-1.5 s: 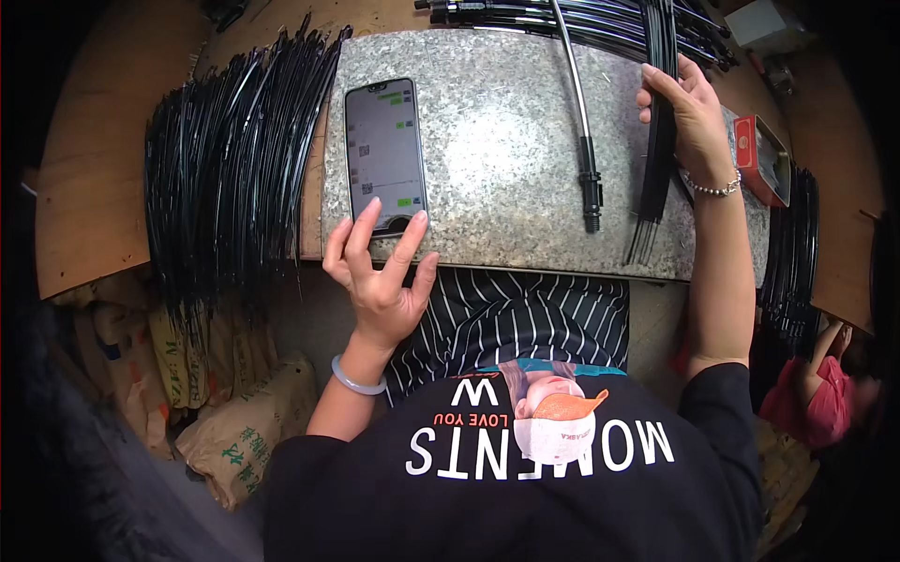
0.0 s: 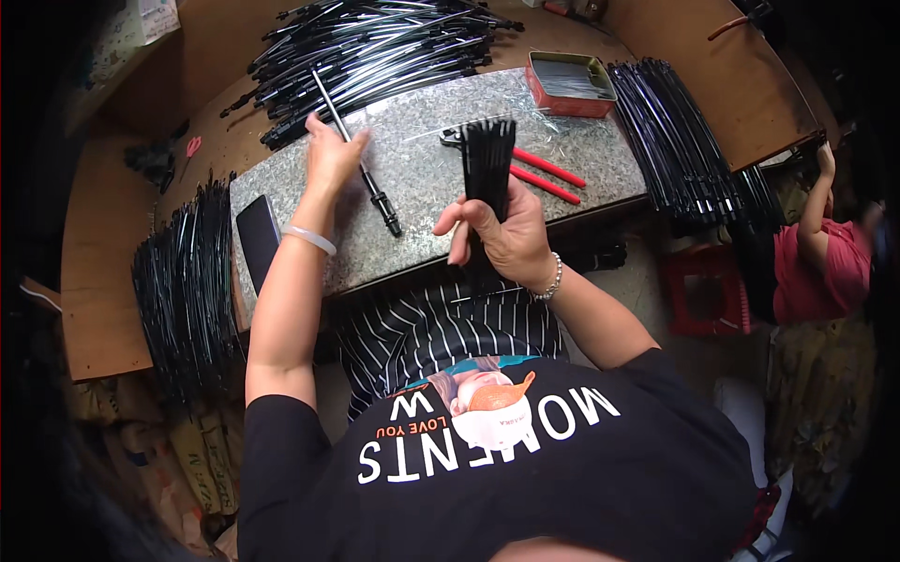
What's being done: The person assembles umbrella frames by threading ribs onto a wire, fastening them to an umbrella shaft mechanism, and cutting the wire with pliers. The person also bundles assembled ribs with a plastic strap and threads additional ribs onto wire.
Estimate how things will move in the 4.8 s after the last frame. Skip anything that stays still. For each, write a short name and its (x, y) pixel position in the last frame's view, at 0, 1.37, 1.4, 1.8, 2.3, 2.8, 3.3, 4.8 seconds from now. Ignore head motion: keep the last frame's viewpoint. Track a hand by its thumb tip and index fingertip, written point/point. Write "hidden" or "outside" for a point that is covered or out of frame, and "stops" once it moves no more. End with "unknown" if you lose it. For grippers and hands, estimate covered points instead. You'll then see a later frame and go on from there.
metal umbrella shaft with black fittings: (353, 155) (340, 221) (340, 220) (348, 221) (347, 229) (360, 225) (369, 233) (374, 235)
bundle of black umbrella ribs: (487, 190) (424, 188) (422, 188) (423, 189) (422, 201) (387, 192) (384, 204) (383, 207)
left hand: (360, 126)/(321, 117) (257, 166)/(281, 105) (256, 167)/(283, 103) (271, 164)/(296, 104) (272, 169)/(295, 110) (300, 166)/(299, 110) (308, 165)/(316, 123) (302, 167)/(336, 132)
right hand: (471, 201)/(451, 194) (404, 221)/(398, 209) (401, 220)/(397, 208) (400, 222)/(398, 215) (400, 231)/(394, 230) (371, 220)/(365, 222) (368, 216)/(360, 213) (362, 219)/(361, 195)

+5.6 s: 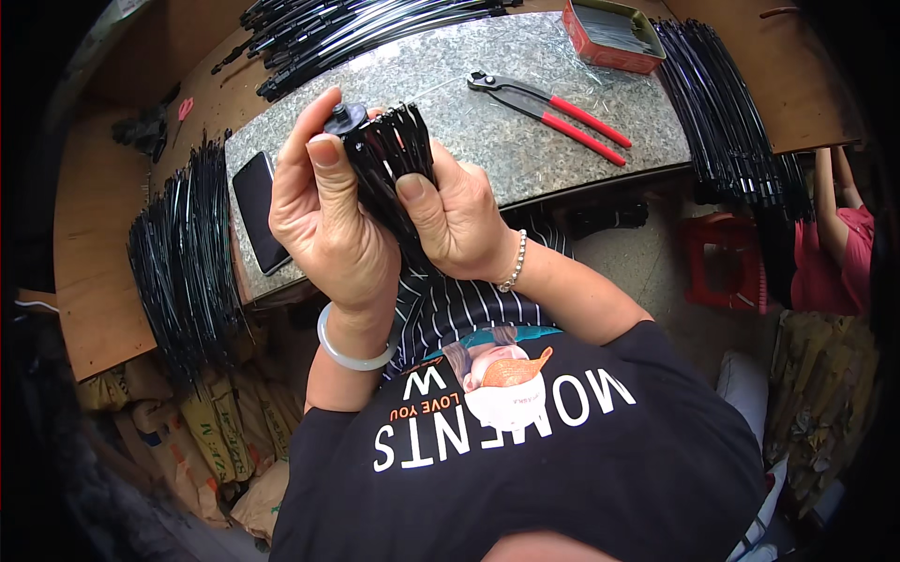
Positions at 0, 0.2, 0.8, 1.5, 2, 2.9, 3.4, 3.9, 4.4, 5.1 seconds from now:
metal umbrella shaft with black fittings: (387, 204) (384, 204) (374, 207) (398, 216) (397, 215) (345, 231) (423, 299) (368, 323) (368, 325) (395, 331)
bundle of black umbrella ribs: (397, 176) (391, 172) (388, 183) (398, 200) (396, 201) (344, 242) (419, 304) (367, 330) (369, 331) (395, 337)
left hand: (316, 144)/(331, 93) (306, 138)/(336, 85) (322, 147)/(316, 94) (308, 184)/(337, 106) (285, 182)/(343, 108) (395, 181)/(380, 162) (450, 255)/(434, 215) (399, 298)/(369, 244) (389, 290)/(365, 255) (417, 299)/(399, 260)
right hand: (391, 182)/(396, 174) (382, 187)/(388, 182) (391, 197)/(412, 147) (405, 189)/(406, 167) (418, 185)/(409, 170) (402, 268)/(411, 153) (382, 153)/(356, 129) (293, 158)/(259, 168) (318, 210)/(275, 224) (415, 144)/(371, 138)

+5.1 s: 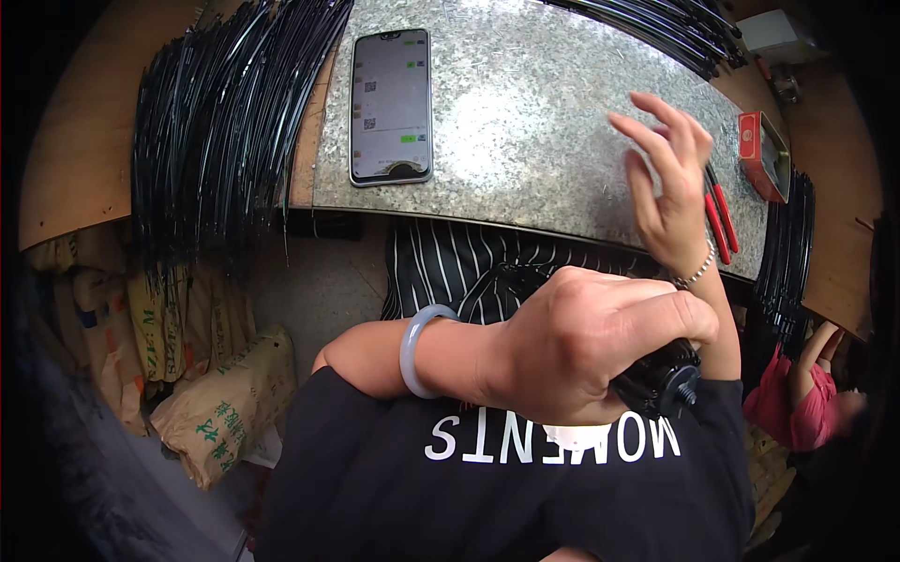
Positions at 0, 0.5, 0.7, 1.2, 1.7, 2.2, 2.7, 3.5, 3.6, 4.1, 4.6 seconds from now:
metal umbrella shaft with black fittings: (640, 377) (645, 357) (633, 344) (618, 250) (595, 200) (596, 200) (596, 200) (622, 235) (625, 229) (625, 235) (614, 223)
bundle of black umbrella ribs: (637, 382) (645, 350) (636, 336) (613, 259) (588, 202) (588, 202) (589, 201) (615, 238) (620, 233) (620, 237) (609, 224)
red-handled pliers: (717, 204) (708, 187) (704, 186) (719, 180) (720, 256) (714, 259) (703, 258) (698, 280) (650, 305) (678, 268) (677, 273)
left hand: (677, 357)/(701, 326) (676, 376)/(714, 318) (663, 322)/(698, 290) (666, 236)/(674, 216) (655, 174)/(657, 163) unknown
right hand: (638, 157)/(613, 122) (712, 227)/(729, 214) (704, 226)/(721, 217) (713, 225)/(724, 216) (717, 304)/(741, 281) (726, 300)/(750, 292) (721, 301)/(756, 299) (709, 305)/(757, 287) (674, 379)/(674, 317) (673, 344)/(699, 291) (683, 324)/(703, 264)

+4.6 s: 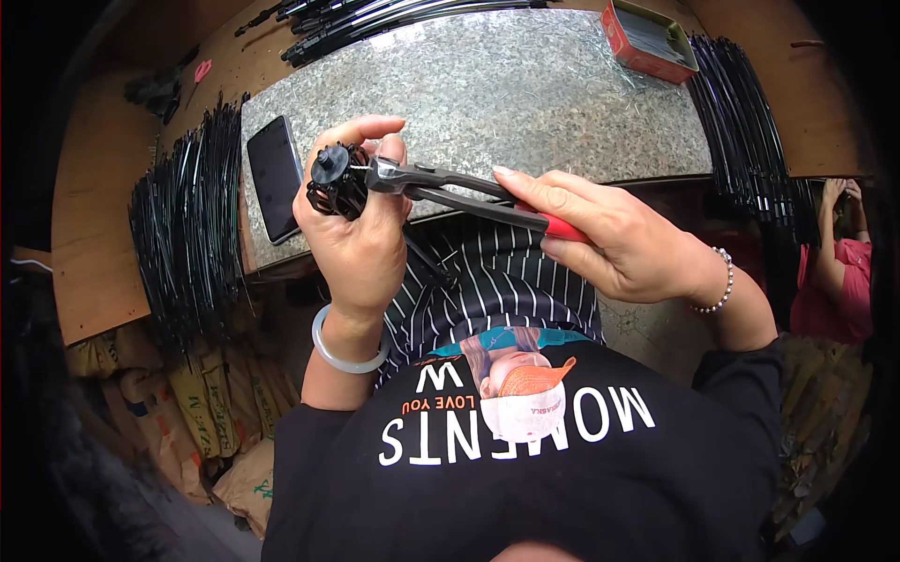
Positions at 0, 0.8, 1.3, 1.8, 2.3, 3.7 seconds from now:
metal umbrella shaft with black fittings: (346, 197) (343, 207) (563, 96) (532, 97) (527, 104) (538, 113)
bundle of black umbrella ribs: (340, 200) (331, 204) (535, 111) (528, 117) (525, 124) (533, 134)
red-handled pliers: (481, 198) (565, 98) (645, 109) stops
left hand: (397, 144)/(400, 127) (277, 122)/(302, 84) (397, 154)/(463, 126) (309, 250)/(277, 234) (318, 247)/(291, 227) (306, 251)/(260, 224)
right hand: (552, 246)/(504, 174) (600, 135)/(610, 101) (614, 62)/(566, 24) (535, 61)/(507, 68) (534, 72)/(504, 79) (552, 75)/(515, 80)

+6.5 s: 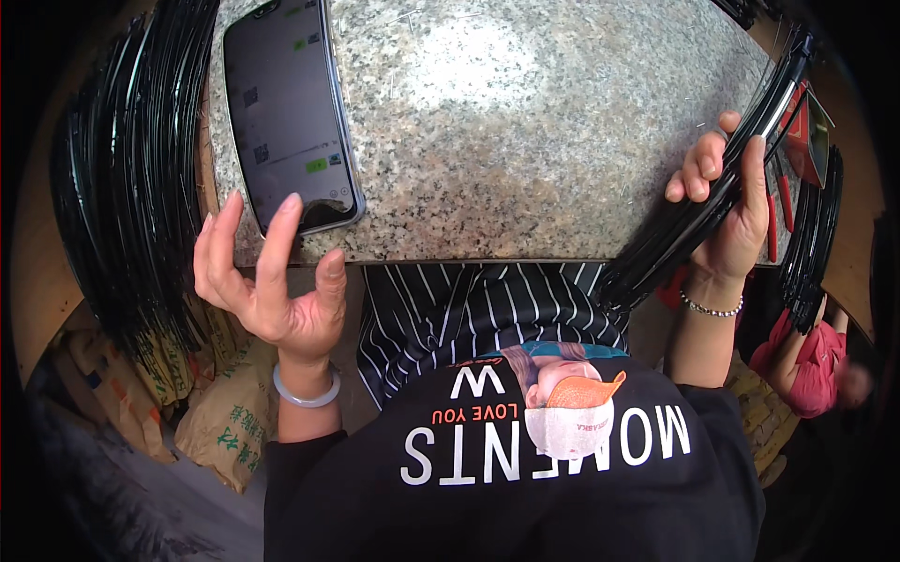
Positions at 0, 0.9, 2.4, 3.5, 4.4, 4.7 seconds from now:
metal umbrella shaft with black fittings: (720, 183) (710, 149) (791, 144) hidden hidden hidden
bundle of black umbrella ribs: (703, 204) (691, 175) (772, 173) (861, 347) (854, 371) (862, 372)
left hand: (345, 248)/(290, 203) (342, 219)/(305, 192) (331, 212)/(306, 189) unknown
right hand: (764, 149)/(724, 109) (735, 128)/(694, 100) (802, 135)/(755, 100) unknown

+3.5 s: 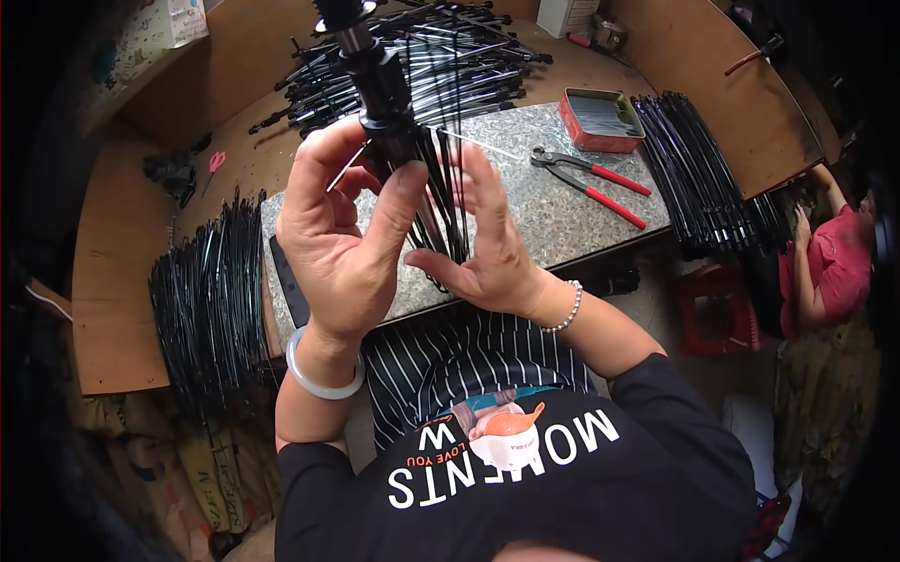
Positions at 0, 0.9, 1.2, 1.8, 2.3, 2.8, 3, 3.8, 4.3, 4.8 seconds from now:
metal umbrella shaft with black fittings: (404, 155) (405, 168) (394, 171) (397, 171) (385, 174) (382, 179) (385, 179) (386, 181) (390, 185) (394, 181)
bundle of black umbrella ribs: (433, 197) (429, 206) (421, 202) (410, 205) (404, 207) (405, 214) (410, 214) (411, 213) (412, 217) (412, 220)
left hand: (420, 179)/(377, 121) (391, 139)/(360, 62) (404, 132)/(384, 57) (387, 143)/(370, 65) (383, 159)/(360, 90) (372, 180)/(347, 115) (377, 180)/(352, 125) (375, 174)/(340, 125) (388, 180)/(346, 134) (408, 171)/(348, 140)
right hand: (415, 242)/(456, 148) (430, 170)/(412, 134) (426, 175)/(405, 142) (412, 192)/(423, 157) (406, 195)/(417, 158) (409, 210)/(430, 174) (416, 209)/(432, 183) (415, 201)/(415, 164) (417, 203)/(419, 168) (422, 206)/(423, 169)

